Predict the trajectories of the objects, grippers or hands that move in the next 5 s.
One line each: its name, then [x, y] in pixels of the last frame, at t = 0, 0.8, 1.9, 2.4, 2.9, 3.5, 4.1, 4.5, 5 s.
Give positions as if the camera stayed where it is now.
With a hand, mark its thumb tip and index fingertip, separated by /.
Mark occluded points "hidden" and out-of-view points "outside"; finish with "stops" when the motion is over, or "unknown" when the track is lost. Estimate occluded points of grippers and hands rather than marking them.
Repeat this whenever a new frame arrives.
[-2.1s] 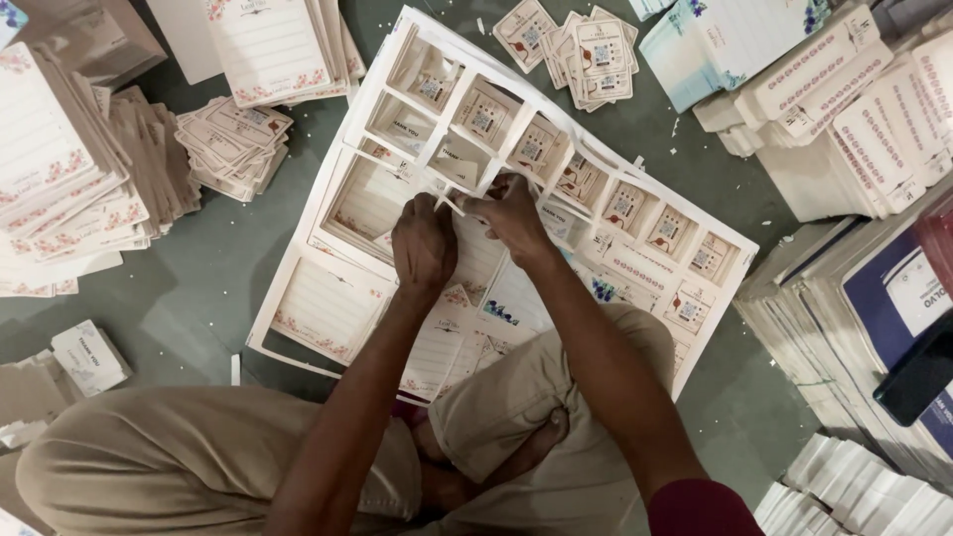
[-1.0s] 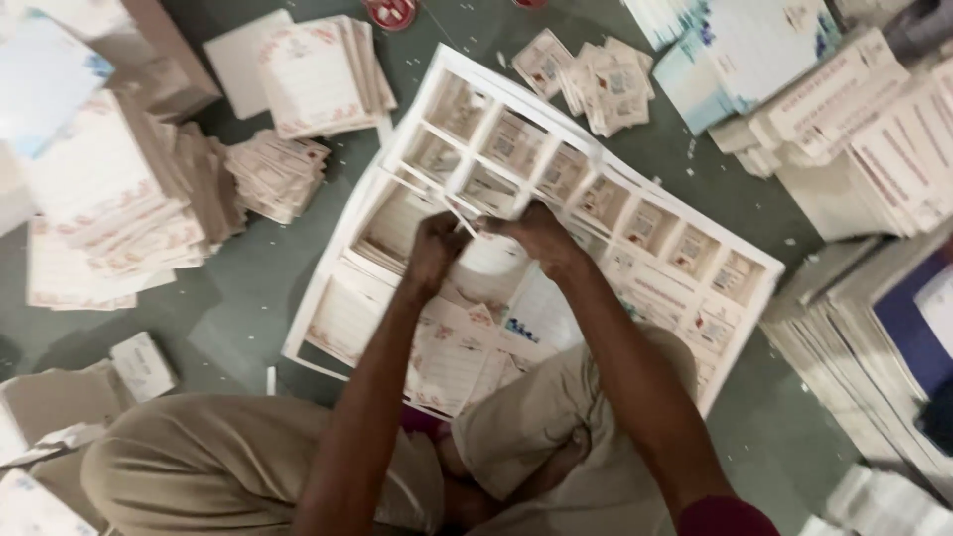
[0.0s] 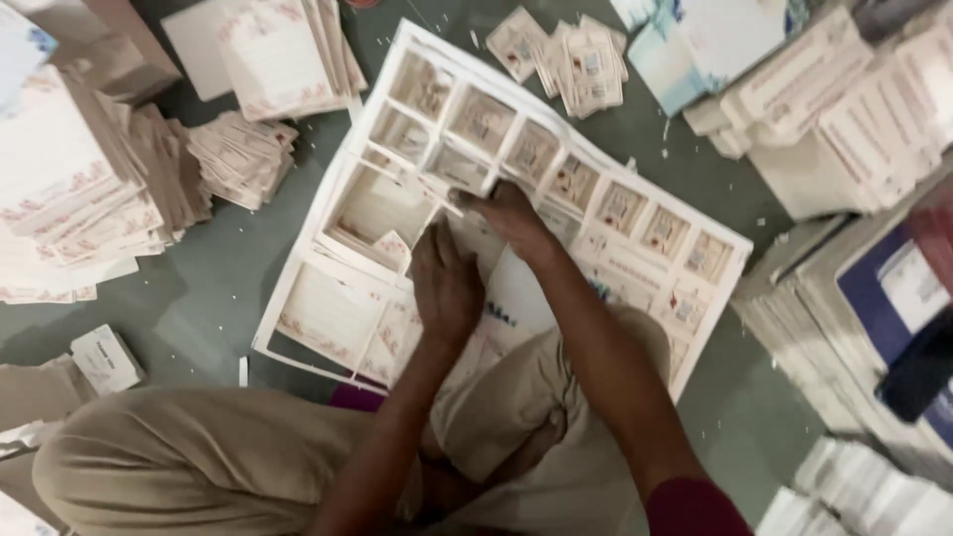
stack of large die-cut printed sheets: [499, 238] [496, 247] [481, 227] [481, 233] [485, 224] [500, 235] [486, 222] stops
bundle of pink floral cards: [465, 250] [473, 254] [464, 232] [464, 235] [467, 229] [476, 248] [395, 292] [391, 262] [338, 80]
left hand: [476, 258]/[448, 224] [472, 249]/[447, 219] [483, 253]/[449, 219] [470, 249]/[434, 211] [480, 240]/[461, 242] [478, 259]/[468, 247] [394, 306]/[383, 292] [390, 284]/[365, 259] [284, 220]/[270, 226]
right hand: [452, 195]/[468, 208] [463, 179]/[470, 187] [453, 185]/[474, 198] [457, 193]/[461, 199] [470, 185]/[476, 194] [480, 192]/[485, 202] [477, 264]/[490, 199] [412, 302]/[432, 250] [375, 96]/[378, 86]

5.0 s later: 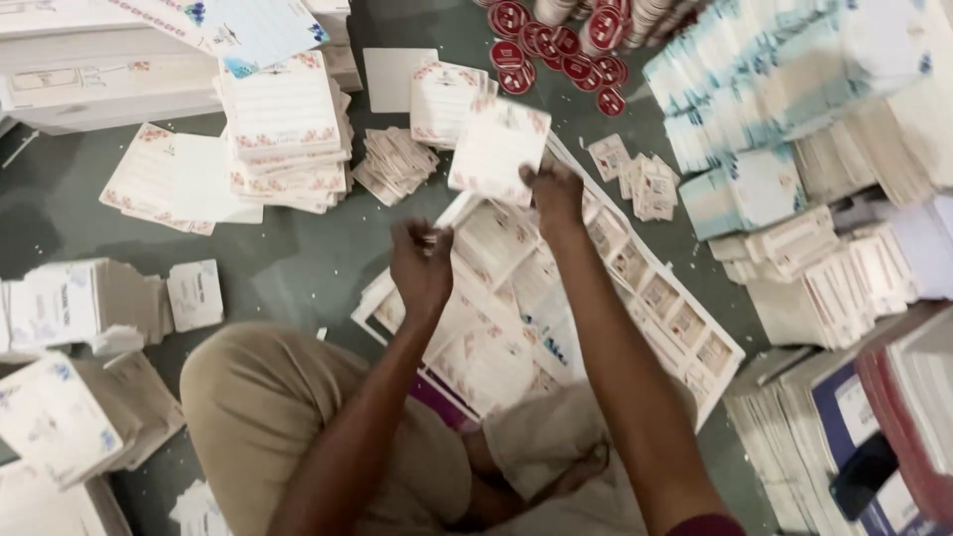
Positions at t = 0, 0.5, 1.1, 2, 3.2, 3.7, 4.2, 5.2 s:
stack of large die-cut printed sheets: [543, 290] [543, 290] [543, 290] [543, 290] [543, 290] [551, 263] [544, 258] [543, 250]
bundle of pink floral cards: [499, 149] [451, 113] stops
bundle of pink floral cards: [393, 308] [393, 308] [393, 308] [393, 308] [393, 308] [444, 296] [436, 289] [446, 281]
left hand: [447, 227]/[427, 228] [447, 225]/[435, 229] [485, 336]/[480, 309] [478, 380]/[493, 327] [440, 247]/[422, 235] [424, 241]/[421, 230] [446, 236]/[428, 230] [448, 217]/[450, 240]
right hand: [521, 170]/[527, 165] [494, 130]/[508, 125] [519, 374]/[551, 348] [502, 402]/[542, 358] [458, 264]/[471, 254] [464, 259]/[477, 242] [455, 239]/[461, 228] [452, 212]/[444, 242]

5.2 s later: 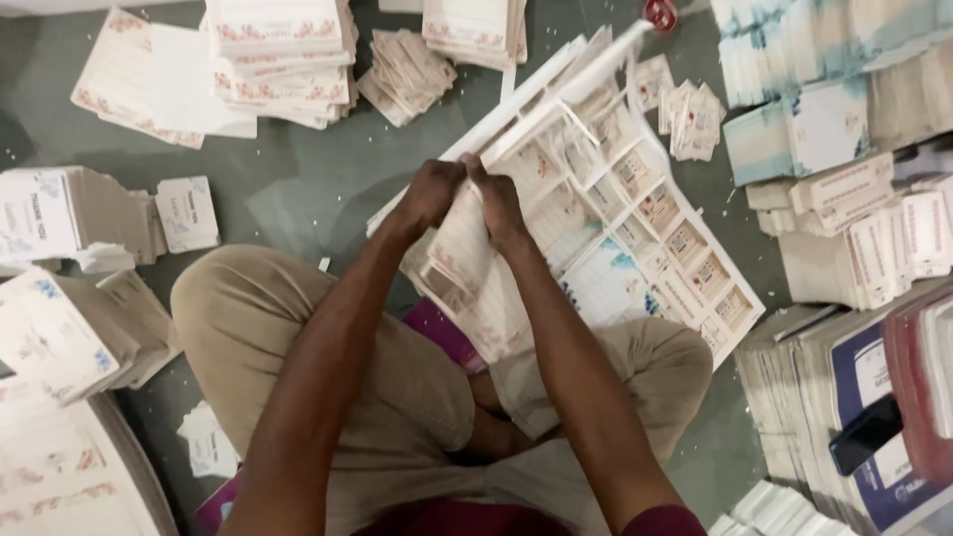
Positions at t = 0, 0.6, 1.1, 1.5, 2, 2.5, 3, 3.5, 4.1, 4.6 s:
stack of large die-cut printed sheets: [563, 208] [564, 226] [563, 219] [566, 214] [575, 223] [566, 217] [567, 214] [568, 221] [577, 203] [586, 197]
bundle of pink floral cards: [459, 238] [461, 237] [354, 161] [440, 262] [457, 251] [437, 236] [441, 250] [469, 312] [458, 251] [457, 261]
left hand: [463, 165]/[463, 190] [464, 235]/[443, 215] [357, 169]/[334, 158] [429, 283]/[424, 257] [444, 258]/[441, 240] [437, 232]/[423, 210] [454, 244]/[448, 219] [472, 298]/[491, 272] [471, 252]/[487, 231] [490, 176]/[454, 190]
right hand: [470, 160]/[458, 193] [463, 170]/[463, 200] [454, 166]/[465, 198] [474, 173]/[482, 200] [456, 206]/[454, 191] [460, 194]/[455, 196] [494, 192]/[479, 190] [538, 229]/[547, 210] [531, 259]/[508, 241] [483, 267]/[490, 249]

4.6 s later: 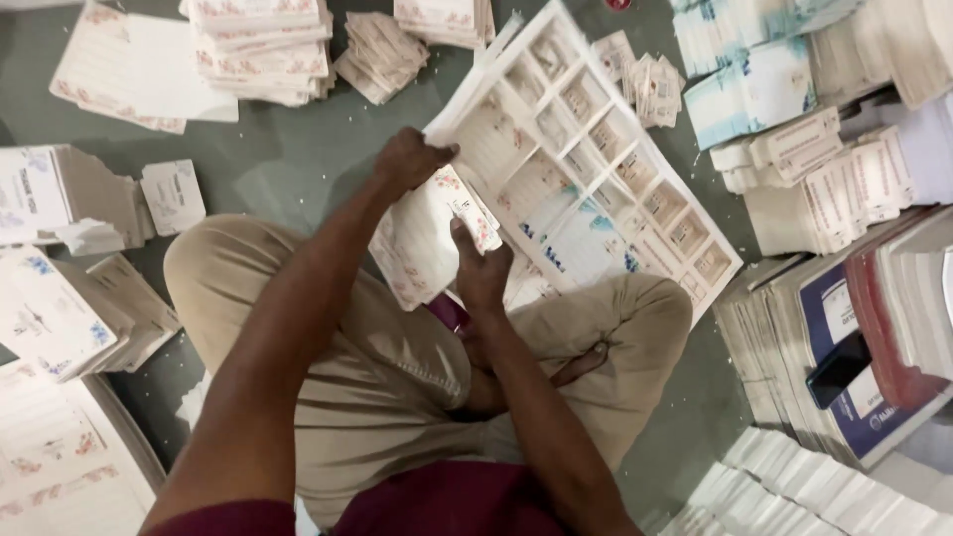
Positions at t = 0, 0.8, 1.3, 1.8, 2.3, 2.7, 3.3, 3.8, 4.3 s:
stack of large die-cut printed sheets: [554, 179] [533, 192] stops
bundle of pink floral cards: [435, 235] [610, 289] [565, 176] outside outside stops
bundle of pink floral cards: [475, 278] [475, 278] [475, 278] [475, 278] [475, 278] [475, 278] [475, 278] [498, 263] [476, 279]
left hand: [458, 150]/[425, 169] [501, 255]/[499, 217] [508, 209]/[490, 174] [428, 104]/[410, 98] [412, 160]/[398, 128] [477, 236]/[459, 194] [496, 242]/[477, 221] [514, 216]/[503, 226] [511, 224]/[504, 241]
right hand: [457, 227]/[463, 213] [513, 275]/[561, 236] [540, 227]/[543, 219] outside [482, 201]/[505, 159] [562, 253]/[577, 239] [540, 271]/[566, 254] [518, 203]/[514, 212] [519, 208]/[517, 224]

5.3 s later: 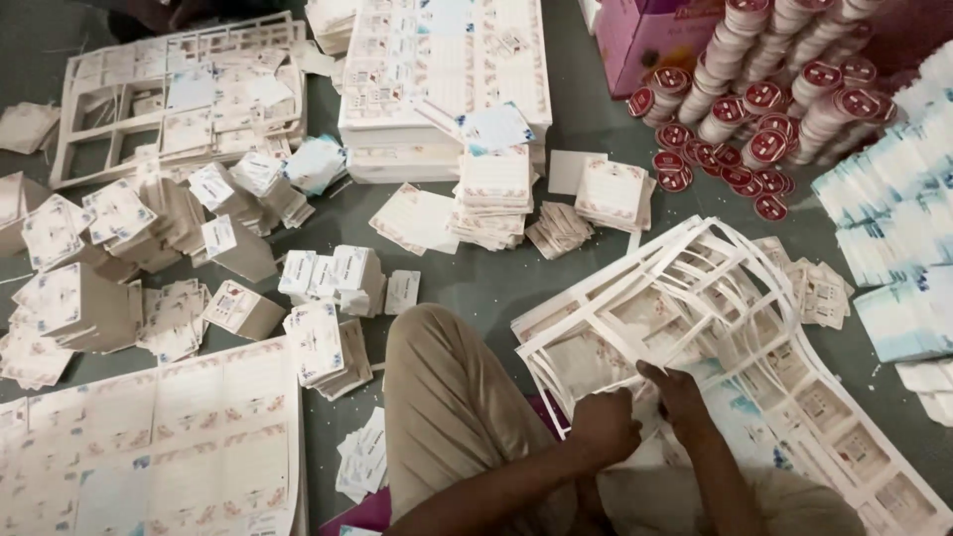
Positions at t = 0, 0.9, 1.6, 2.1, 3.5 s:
stack of large die-cut printed sheets: [715, 372] [691, 354] stops
bundle of pink floral cards: [640, 405] [638, 401] [669, 419] [663, 414] [685, 394]
left hand: [636, 429]/[620, 410] [633, 411]/[627, 383] [612, 392]/[606, 346] [641, 411]/[651, 392] [647, 357]/[655, 355]
right hand: [641, 365]/[653, 386] [640, 400]/[654, 373] [698, 407]/[712, 388] [658, 415]/[681, 389] [725, 408]/[696, 386]

